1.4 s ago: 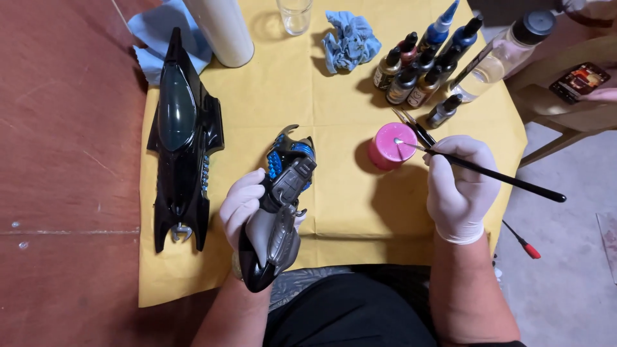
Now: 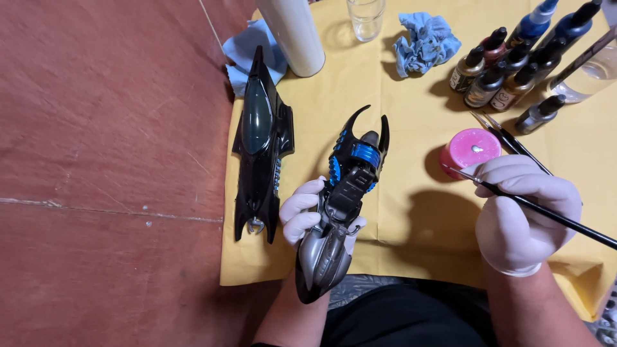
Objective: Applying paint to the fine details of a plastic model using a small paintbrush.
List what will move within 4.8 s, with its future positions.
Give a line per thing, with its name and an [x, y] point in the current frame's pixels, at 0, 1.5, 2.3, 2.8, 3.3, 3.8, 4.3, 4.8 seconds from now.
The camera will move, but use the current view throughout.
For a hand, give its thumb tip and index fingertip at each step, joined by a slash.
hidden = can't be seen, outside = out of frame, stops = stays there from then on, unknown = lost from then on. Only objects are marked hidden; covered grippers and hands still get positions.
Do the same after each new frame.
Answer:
black, silver and blue model vehicle: [345, 200] [320, 183] [322, 180] [322, 184] [326, 184] [328, 185] [330, 187] [333, 189]
left hand: [362, 222]/[314, 219] [321, 208]/[283, 174] [316, 199]/[277, 172] [316, 201]/[283, 175] [313, 198]/[284, 171] [318, 196]/[290, 172] [321, 199]/[293, 176] [323, 202]/[293, 178]

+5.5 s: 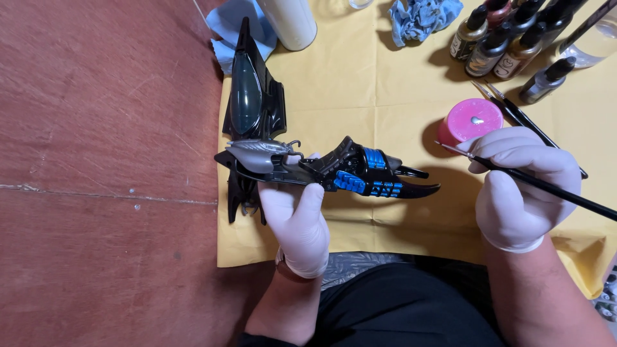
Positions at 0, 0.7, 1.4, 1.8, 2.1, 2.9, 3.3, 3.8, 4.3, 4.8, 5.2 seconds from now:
black, silver and blue model vehicle: [326, 171] [319, 174] [305, 183] [309, 206] [313, 205] [326, 200] [328, 203] [346, 196] [350, 189] stops
long black fine-tipped paintbrush: [538, 184] [541, 185] [562, 185] [550, 182] [546, 180] [546, 182] stops
left hand: [316, 187]/[285, 159] [318, 191]/[270, 159] [280, 195]/[286, 147] [284, 191]/[331, 154] [299, 184]/[349, 153] [305, 181]/[347, 150] [306, 187]/[343, 152] [320, 183]/[349, 152] [324, 181]/[344, 149] stops
right hand: [491, 170]/[488, 166] [494, 169]/[497, 163] [517, 170]/[535, 163] [516, 172]/[531, 169] [516, 171]/[527, 168] [511, 171]/[529, 167] [512, 171]/[529, 165] [509, 169]/[527, 164] [506, 172]/[525, 165] stops

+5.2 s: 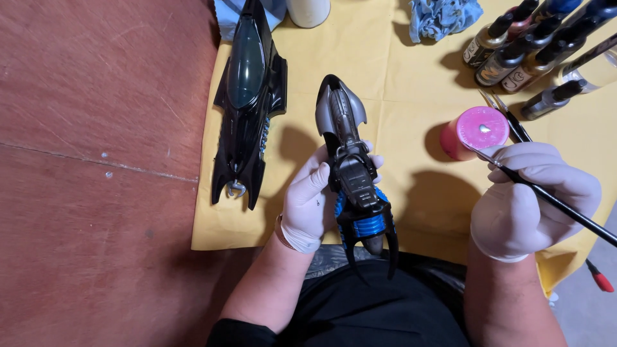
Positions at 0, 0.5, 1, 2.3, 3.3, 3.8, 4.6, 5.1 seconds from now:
black, silver and blue model vehicle: [354, 177] [345, 175] [351, 169] [346, 173] [330, 153] [334, 146] [339, 152] [337, 152]
long black fine-tipped paintbrush: [552, 200] [551, 201] [549, 199] [549, 199] [537, 224] [515, 228] [491, 235] [483, 236]
left hand: [332, 168]/[352, 138] [319, 162]/[347, 137] [322, 157]/[348, 133] [318, 160]/[348, 136] [311, 154]/[307, 118] [314, 148]/[311, 115] [318, 150]/[319, 114] [318, 149]/[318, 114]
right hand: [513, 185]/[532, 178] [512, 184]/[532, 179] [509, 184]/[529, 179] [510, 184]/[531, 178] [478, 207]/[494, 204] [464, 207]/[476, 202] [446, 220]/[450, 212] [438, 216]/[441, 209]

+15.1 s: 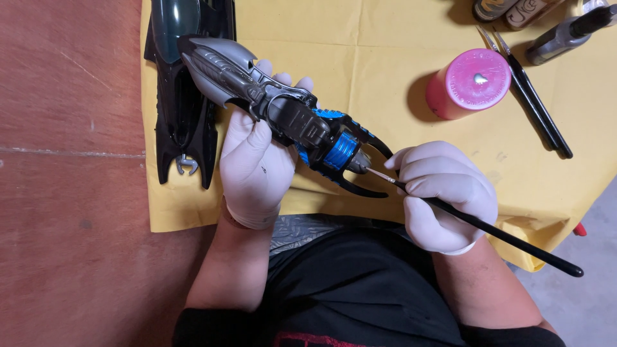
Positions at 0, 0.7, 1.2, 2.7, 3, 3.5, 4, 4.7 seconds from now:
long black fine-tipped paintbrush: [469, 218] [484, 212] [522, 196] [478, 206] stops
right hand: [409, 194]/[413, 189] [430, 195]/[434, 186] [471, 187]/[476, 172] [418, 180]/[418, 178] stops

